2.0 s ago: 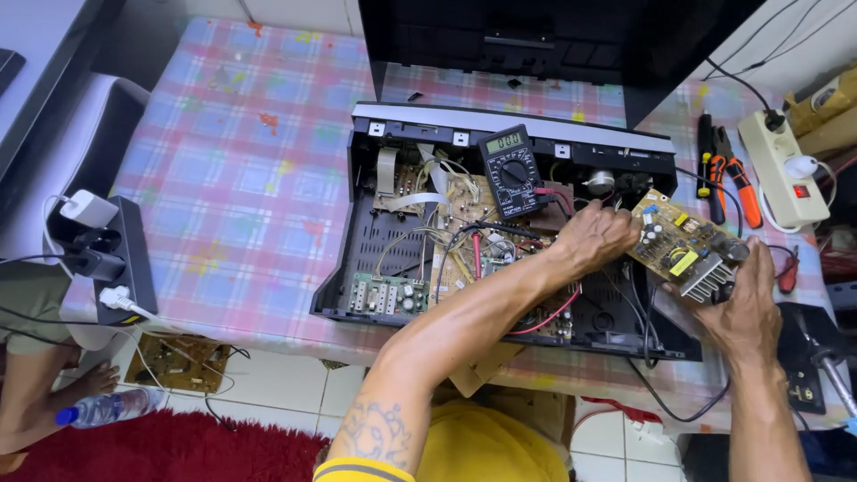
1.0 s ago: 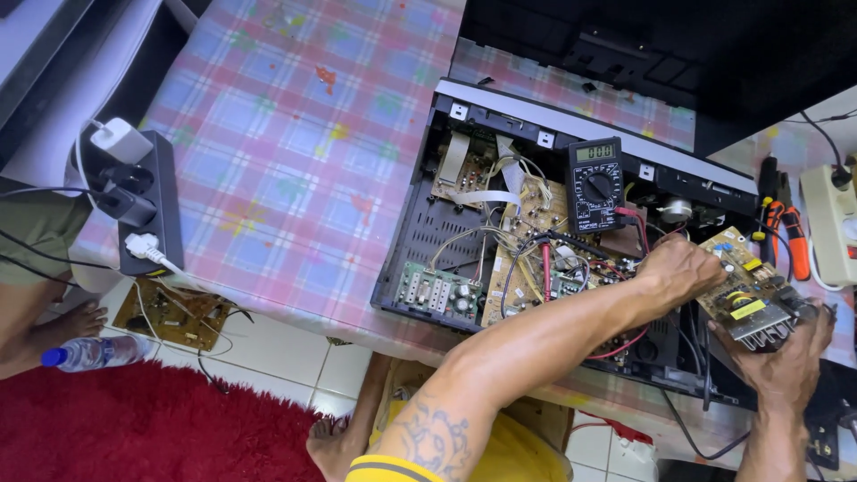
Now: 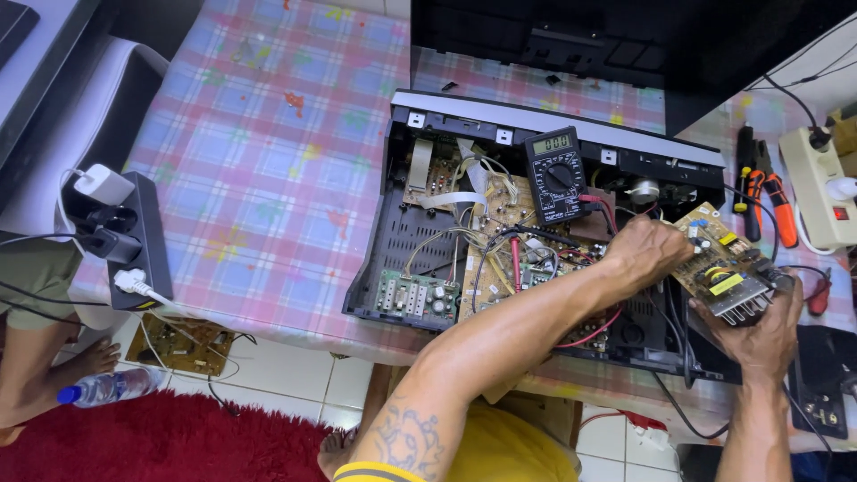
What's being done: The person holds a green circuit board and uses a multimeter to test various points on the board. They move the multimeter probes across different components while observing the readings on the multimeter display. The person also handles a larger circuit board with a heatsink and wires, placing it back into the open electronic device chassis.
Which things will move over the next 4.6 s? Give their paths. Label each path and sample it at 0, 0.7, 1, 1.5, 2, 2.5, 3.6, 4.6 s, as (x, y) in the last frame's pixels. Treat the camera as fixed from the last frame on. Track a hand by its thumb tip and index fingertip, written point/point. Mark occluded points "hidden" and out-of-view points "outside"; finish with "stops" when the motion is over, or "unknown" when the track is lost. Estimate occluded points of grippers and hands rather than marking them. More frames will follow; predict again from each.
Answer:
green and tan circuit board with heatsink: (720, 265) (725, 266) (731, 266) (750, 277) (848, 332) (802, 373) (768, 343) (787, 354)
left hand: (668, 229)/(650, 255) (641, 264)/(635, 254) (648, 269)/(656, 256) (686, 236)/(717, 183) (678, 235)/(698, 225) (667, 250)/(669, 217) (631, 260)/(670, 250) (648, 268)/(672, 250)
right hand: (694, 308)/(778, 269) (699, 309)/(795, 275) (701, 309)/(800, 273) (723, 321)/(842, 290) (817, 364)/outside (747, 412)/outside (727, 383)/outside (741, 367)/outside

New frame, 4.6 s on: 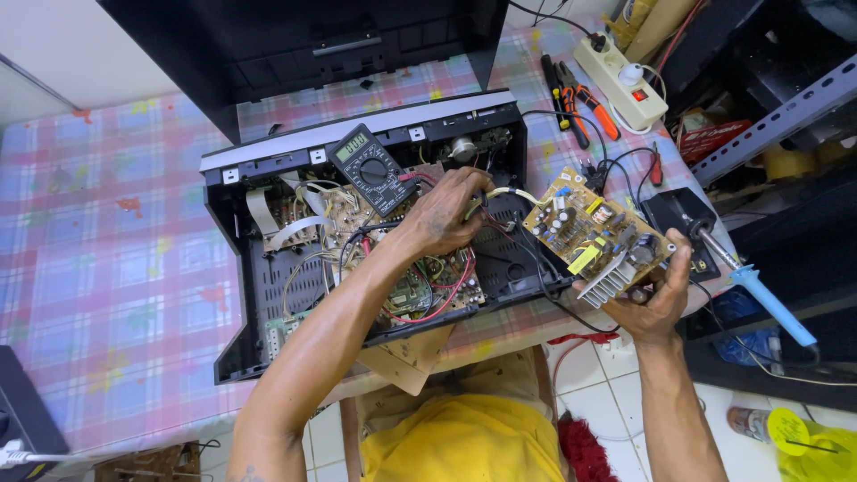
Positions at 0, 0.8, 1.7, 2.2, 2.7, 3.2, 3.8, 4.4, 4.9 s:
green and tan circuit board with heatsink: (597, 241) (555, 250) (534, 266) (535, 270) (534, 268) (531, 268) (526, 265) (549, 227) (533, 174)
clear and red tester screwdriver: hidden (726, 308) (712, 414) (678, 417) (689, 296) (600, 217) (614, 231) stops
left hand: (478, 218)/(486, 195) (481, 218)/(499, 191) (491, 184)/(520, 192) (490, 199)/(519, 202) (490, 202)/(519, 199) (474, 197)/(511, 193) (470, 201)/(504, 195) (460, 200)/(488, 165) (449, 172)/(457, 134)
right hand: (579, 267)/(691, 247) (573, 308)/(520, 305) (547, 349)/(472, 337) (500, 403)/(480, 358) (638, 210)/(673, 175) (572, 213)/(594, 174) (583, 328)/(599, 289) (589, 276)/(607, 252) (581, 203)/(599, 177)

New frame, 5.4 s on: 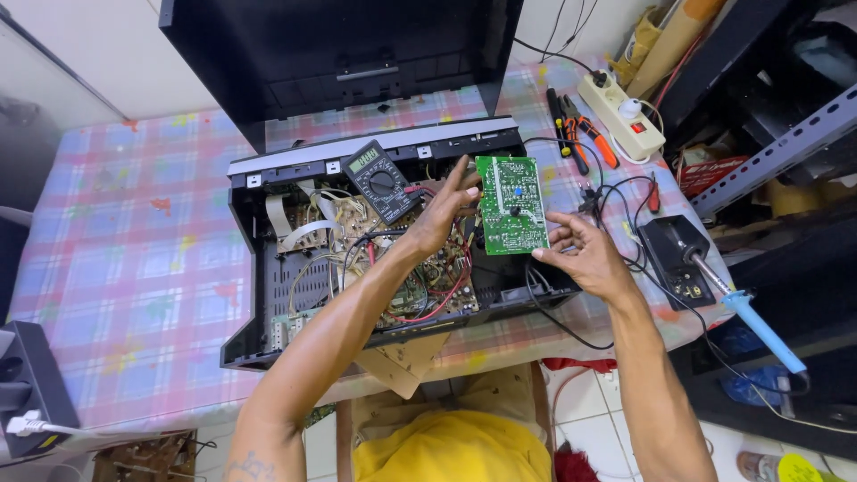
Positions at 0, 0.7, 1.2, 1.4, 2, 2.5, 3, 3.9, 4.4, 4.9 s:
green and tan circuit board with heatsink: (512, 205) (510, 214) (510, 219) stops
red multimeter probe: (371, 253) (371, 253) (371, 253) (371, 253) (371, 253) (371, 253) (371, 253) (459, 330) (503, 316) (494, 288)
left hand: (473, 193)/(465, 156) (479, 230)/(479, 178) (474, 248)/(483, 196) (469, 248)/(478, 207) (477, 245)/(479, 208) (459, 219)/(463, 178) (360, 300)/(379, 269) (459, 375)/(470, 364) (408, 251)/(420, 232) (366, 254)/(367, 240)
right hand: (537, 256)/(553, 218) (539, 267)/(542, 235) (546, 269)/(542, 244) (547, 265)/(537, 250) (579, 250)/(565, 244) (597, 265)/(594, 256) (574, 295)/(574, 279) (520, 421)/(493, 353) (494, 330)/(491, 323) (474, 284)/(475, 261)

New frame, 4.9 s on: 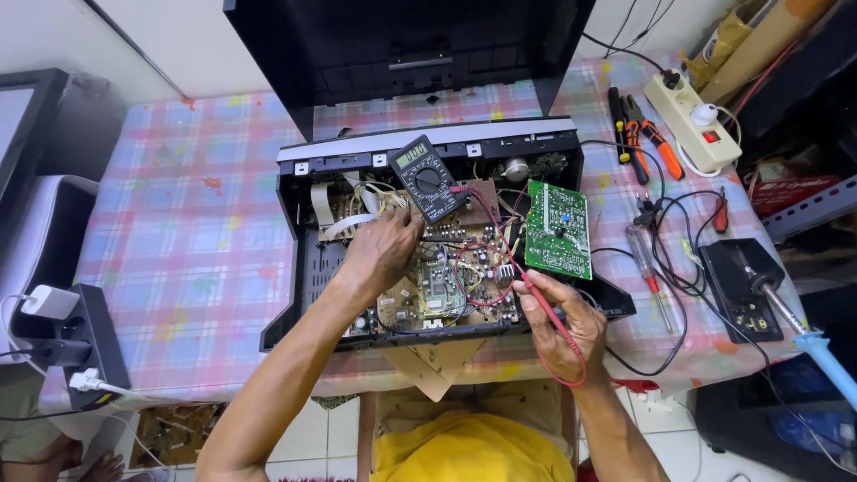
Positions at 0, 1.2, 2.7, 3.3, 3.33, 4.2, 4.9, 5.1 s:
black digital multimeter: (427, 178) (427, 178) (445, 168) stops
red multimeter probe: (542, 303) (580, 314) (572, 312) (572, 313) (573, 313) (568, 311) (577, 288) (581, 288)
black multimeter probe: (435, 238) (527, 300) (519, 300) (519, 300) (520, 300) (517, 300) (525, 285) (537, 270)
left hand: (408, 253)/(410, 238) (497, 300)/(485, 283) (458, 177)/(440, 164) (450, 156)/(434, 181) (449, 155)/(433, 179) (428, 178)/(419, 172) (488, 243)/(485, 231) (521, 292)/(539, 297)
right hand: (522, 298)/(526, 274) (563, 299)/(569, 291) (552, 300)/(556, 290) (552, 299)/(557, 289) (552, 298)/(557, 290) (551, 298)/(555, 290) (557, 274)/(563, 269) (572, 277)/(577, 271)

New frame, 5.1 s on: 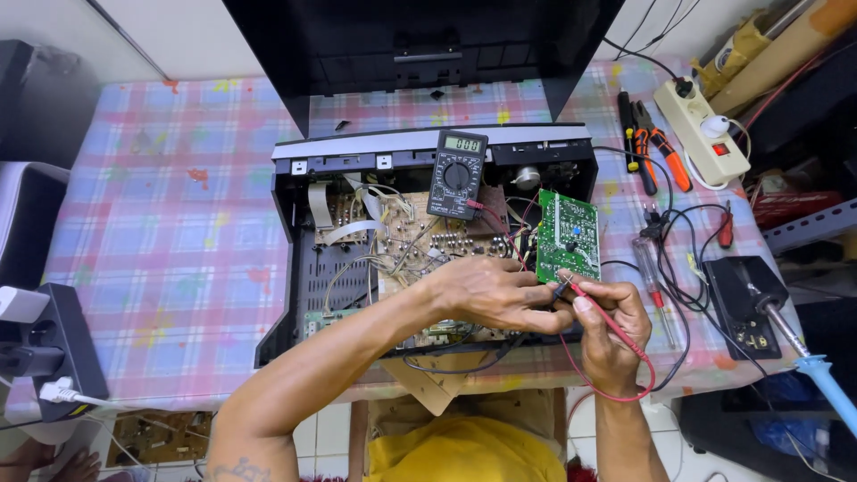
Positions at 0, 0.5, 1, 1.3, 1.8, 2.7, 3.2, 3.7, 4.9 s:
green and tan circuit board with heatsink: (568, 238) (568, 238) (568, 238) (568, 238) (568, 238) (568, 238) (568, 242) (574, 226) (585, 198)
red multimeter probe: (600, 312) (596, 314) (595, 318) (599, 321) (599, 323) (676, 312) (633, 283) (647, 264) (665, 229)
black multimeter probe: (556, 292) (552, 292) (553, 295) (552, 296) (552, 297) (469, 281) (512, 270) (497, 237) (499, 211)
left hand: (537, 313)/(556, 320) (546, 308)/(539, 311) (541, 309)/(550, 312) (540, 312)/(545, 313) (544, 318)/(549, 311) (520, 273)/(524, 270) (541, 262)/(539, 246) (533, 227)/(543, 213) (540, 216)/(539, 188)
right hand: (589, 298)/(594, 291) (576, 303)/(579, 293) (577, 306)/(578, 298) (575, 306)/(578, 298) (575, 306)/(578, 300) (666, 276)/(656, 266) (619, 293)/(609, 258) (626, 284)/(633, 229) (623, 242)/(677, 190)

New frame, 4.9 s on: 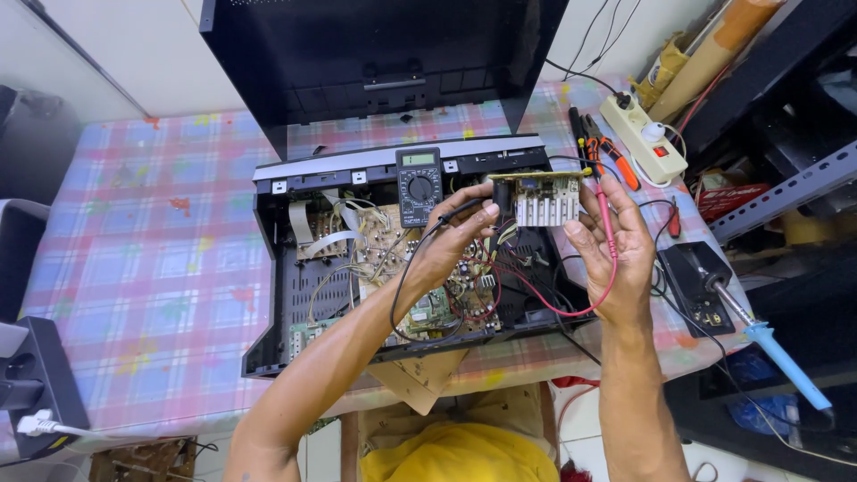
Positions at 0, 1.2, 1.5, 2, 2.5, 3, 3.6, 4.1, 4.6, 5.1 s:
green and tan circuit board with heatsink: (538, 195) (596, 202) (602, 215) (582, 245) (548, 258) (565, 256) (599, 247) (596, 273) (620, 266) (617, 270)
red multimeter probe: (603, 212) (661, 239) (657, 248) (650, 282) (619, 293) (637, 287) (647, 283) (641, 313) (728, 309) (710, 266)
black multimeter probe: (461, 209) (477, 233) (482, 233) (488, 246) (474, 251) (465, 246) (491, 267) (531, 263) (557, 262) (561, 267)
left hand: (496, 209)/(495, 187) (516, 236)/(515, 194) (519, 240)/(518, 199) (536, 255)/(517, 201) (531, 247)/(509, 222) (506, 229)/(510, 217) (525, 258)/(527, 244) (561, 287)/(567, 234) (597, 273)/(603, 230) (601, 276)/(606, 232)
right hand: (569, 226)/(609, 178) (638, 227)/(661, 213) (643, 243)/(662, 226) (605, 276)/(656, 243) (566, 295)/(634, 255) (594, 287)/(648, 256) (633, 288)/(650, 264) (620, 317)/(643, 284) (645, 289)/(769, 275) (627, 264)/(740, 215)

